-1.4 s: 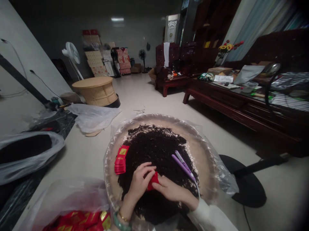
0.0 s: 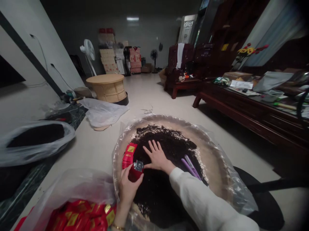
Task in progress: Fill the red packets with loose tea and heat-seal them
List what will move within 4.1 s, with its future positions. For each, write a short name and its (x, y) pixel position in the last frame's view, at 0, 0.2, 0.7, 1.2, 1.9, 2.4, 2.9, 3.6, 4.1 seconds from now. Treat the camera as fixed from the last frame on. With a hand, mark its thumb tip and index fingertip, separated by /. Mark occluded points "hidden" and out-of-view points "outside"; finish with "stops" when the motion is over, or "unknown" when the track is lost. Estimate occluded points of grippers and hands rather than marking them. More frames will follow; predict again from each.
red tea packet: (136, 172) (136, 172) (138, 171) (137, 171) (141, 172) (140, 171) (141, 172) (143, 171) (144, 171)
left hand: (140, 173)/(133, 164) (141, 173)/(133, 165) (142, 172)/(135, 164) (142, 172)/(134, 164) (145, 172)/(138, 163) (145, 172)/(137, 163) (145, 173)/(138, 164) (148, 173)/(141, 163) (148, 172)/(142, 163)
right hand: (143, 167)/(144, 147) (139, 168)/(138, 153) (149, 168)/(151, 161) (139, 162)/(139, 153) (158, 167)/(157, 161) (164, 175)/(169, 153) (146, 177)/(148, 164) (147, 173)/(150, 168) (169, 144)/(165, 148)

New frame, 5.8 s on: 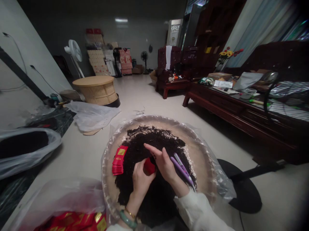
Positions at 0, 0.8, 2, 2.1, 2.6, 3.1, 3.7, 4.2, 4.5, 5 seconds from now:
red tea packet: (149, 167) (137, 168) (127, 172) (128, 172) (128, 172) (127, 172) (128, 171) (130, 172) (131, 171) (147, 168)
left hand: (151, 169)/(148, 159) (141, 167)/(134, 159) (133, 172)/(125, 162) (133, 172)/(125, 163) (134, 172)/(126, 163) (133, 172)/(125, 163) (133, 172)/(126, 163) (134, 171)/(128, 162) (136, 171)/(128, 162) (150, 170)/(145, 159)
right hand: (164, 147)/(147, 147) (153, 167)/(150, 169) (150, 172)/(145, 164) (157, 195)/(148, 184) (145, 180)/(143, 173) (151, 172)/(151, 153) (136, 189)/(133, 177) (134, 182)/(135, 180) (141, 165)/(143, 165) (175, 143)/(162, 144)

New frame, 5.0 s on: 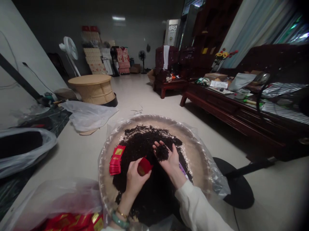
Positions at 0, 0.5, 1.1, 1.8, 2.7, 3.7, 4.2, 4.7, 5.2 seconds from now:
red tea packet: (144, 167) (149, 165) (148, 166) (149, 170) (147, 181) (150, 197) (150, 191) (155, 202) (155, 188)
left hand: (147, 169)/(143, 158) (151, 168)/(147, 157) (150, 169)/(145, 158) (153, 174)/(145, 160) (150, 182)/(151, 176) (149, 173)/(150, 183) (152, 176)/(152, 180) (161, 193)/(158, 177) (160, 197)/(158, 181)
right hand: (172, 142)/(160, 143) (167, 141)/(152, 143) (152, 158)/(147, 146) (153, 163)/(149, 166) (151, 180)/(145, 178) (151, 190)/(159, 190) (151, 178)/(159, 182) (154, 193)/(158, 196) (155, 186)/(156, 185)

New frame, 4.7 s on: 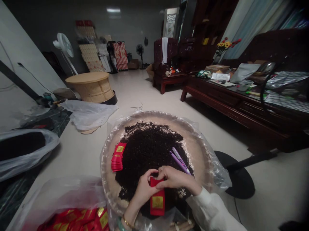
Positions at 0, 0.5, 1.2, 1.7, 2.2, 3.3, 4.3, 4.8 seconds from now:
red tea packet: (157, 197) (156, 183) (159, 188) (155, 181) (154, 180) (155, 185) (153, 183) (151, 176)
purple heat sealer: (180, 161) (180, 161) (180, 161) (179, 158) (175, 154) (159, 167) (158, 165) (162, 146)
left hand: (162, 188)/(159, 173) (161, 192)/(159, 176) (163, 188)/(159, 181) (163, 182)/(160, 176) (162, 180)/(159, 175) (165, 182)/(160, 178) (149, 165)/(156, 170) (146, 162)/(154, 166)
right hand: (156, 188)/(159, 191) (156, 181)/(157, 181) (149, 174)/(156, 173) (171, 156)/(171, 149) (173, 159)/(171, 149) (159, 172)/(154, 166) (157, 168)/(153, 164) (161, 151)/(159, 142)

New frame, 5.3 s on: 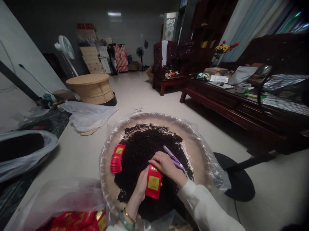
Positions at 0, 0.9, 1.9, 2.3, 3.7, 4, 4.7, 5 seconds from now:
red tea packet: (154, 182) (151, 175) (150, 176) (149, 182) (133, 173) (109, 192) (117, 186) (65, 227)
purple heat sealer: (175, 160) (170, 155) (162, 153) (161, 156) (148, 165) (143, 171) (171, 158) (171, 158)
right hand: (148, 161)/(150, 164) (168, 160)/(166, 152) (156, 156)/(156, 149) (153, 163)/(155, 153) (140, 172)/(142, 170) (133, 181)/(136, 178) (164, 161)/(167, 158) (164, 160)/(166, 157)

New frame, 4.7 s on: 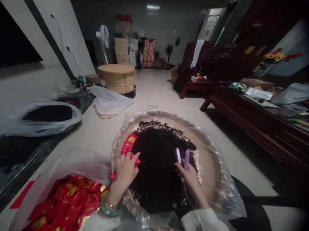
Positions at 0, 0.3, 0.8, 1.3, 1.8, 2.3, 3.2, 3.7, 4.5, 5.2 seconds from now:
red tea packet: (126, 169) (83, 185) hidden hidden hidden hidden hidden hidden hidden hidden
purple heat sealer: (182, 162) (183, 161) (180, 163) (192, 166) (194, 167) (196, 177) stops
red tea packet: hidden hidden hidden (138, 149) (167, 174) (157, 177) (131, 156) (125, 162) stops
red tea packet: hidden hidden hidden hidden hidden hidden hidden (160, 199) (160, 190) (159, 197)
left hand: (131, 166)/(136, 153) (126, 161)/(123, 151) (133, 145)/(130, 141) (130, 149)/(136, 147) (160, 177)/(168, 168) (155, 175)/(152, 164) (130, 150)/(127, 149) (158, 190)/(163, 189) (158, 189)/(161, 186) (158, 192)/(161, 194)
right hand: (175, 162)/(177, 160) (175, 161)/(177, 159) (174, 165)/(176, 162) (189, 168)/(190, 161) (194, 172)/(197, 162) (165, 187)/(163, 172) (167, 195)/(163, 184) (166, 197)/(162, 185) (163, 191)/(160, 190) (164, 199)/(156, 199)

